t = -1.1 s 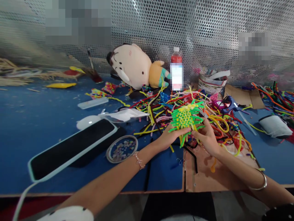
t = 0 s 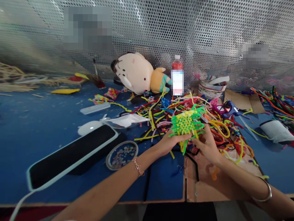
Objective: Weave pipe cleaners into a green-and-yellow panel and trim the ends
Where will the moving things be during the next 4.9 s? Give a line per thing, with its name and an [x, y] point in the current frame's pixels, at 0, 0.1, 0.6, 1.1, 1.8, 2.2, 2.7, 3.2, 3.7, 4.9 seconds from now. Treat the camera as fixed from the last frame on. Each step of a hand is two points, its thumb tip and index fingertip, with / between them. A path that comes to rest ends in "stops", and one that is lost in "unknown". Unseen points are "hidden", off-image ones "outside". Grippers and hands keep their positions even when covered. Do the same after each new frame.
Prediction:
green-and-yellow woven pipe cleaner panel: [186, 123] [185, 124] [186, 122] [186, 122] [187, 122] [188, 122] [189, 119] [189, 119] stops
left hand: [194, 135]/[194, 130] [194, 135]/[194, 129] [194, 134]/[193, 129] [191, 134]/[193, 130] [193, 139]/[192, 133] [193, 140]/[193, 133] [192, 133]/[189, 139] [190, 133]/[189, 132] [190, 134]/[191, 132] [194, 138]/[193, 132]

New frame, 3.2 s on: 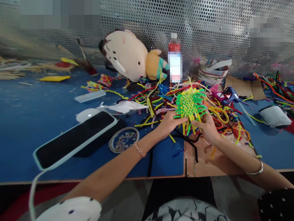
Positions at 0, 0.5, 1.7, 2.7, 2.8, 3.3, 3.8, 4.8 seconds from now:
left hand: [189, 119]/[188, 118] [189, 119]/[190, 118] [193, 123]/[192, 118] [192, 122]/[187, 117] [193, 122]/[189, 116] [190, 118]/[188, 111] [191, 116]/[190, 120] [186, 121]/[186, 121]

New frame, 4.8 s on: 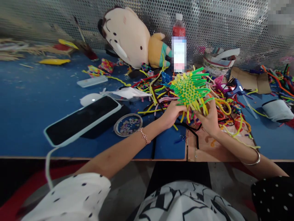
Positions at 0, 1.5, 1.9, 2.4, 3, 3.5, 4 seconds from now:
green-and-yellow woven pipe cleaner panel: [189, 90] [193, 88] [191, 88] [183, 88] [189, 91] [192, 94] [193, 94]
left hand: [189, 110]/[188, 110] [192, 112]/[192, 108] [188, 104]/[180, 91] [184, 92]/[183, 95] [192, 99]/[191, 102] [195, 102]/[194, 105] [195, 104]/[192, 104]
right hand: [192, 110]/[202, 105] [189, 113]/[196, 103] [190, 113]/[198, 103] [193, 111]/[202, 98] [196, 108]/[191, 109] [196, 108]/[194, 111] [197, 107]/[193, 109]

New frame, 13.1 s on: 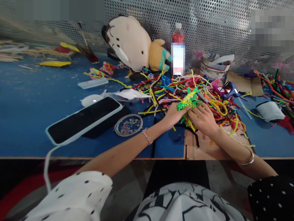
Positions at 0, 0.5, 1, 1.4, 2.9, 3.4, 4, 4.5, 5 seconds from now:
right hand: [188, 112]/[188, 114] [188, 114]/[187, 114] [188, 113]/[188, 115] [188, 113]/[187, 115] [187, 117]/[187, 117] [186, 116]/[187, 118] [188, 114]/[187, 116] [187, 119]/[185, 117] [185, 122]/[184, 123]

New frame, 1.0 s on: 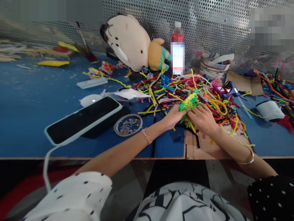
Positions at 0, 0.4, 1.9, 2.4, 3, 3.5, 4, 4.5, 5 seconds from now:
left hand: [196, 109]/[191, 113] [195, 109]/[191, 112] [194, 112]/[192, 114] [195, 111]/[194, 112] [193, 110]/[193, 109] [190, 109]/[191, 109] [190, 108]/[191, 108] [190, 104]/[191, 102] [193, 107]/[194, 103]
right hand: [188, 113]/[187, 115] [188, 113]/[187, 114] [187, 116]/[187, 117] [186, 116]/[187, 118] [188, 114]/[187, 115] [187, 118]/[185, 117] [185, 121]/[184, 123] [195, 104]/[199, 101] [193, 106]/[197, 102]

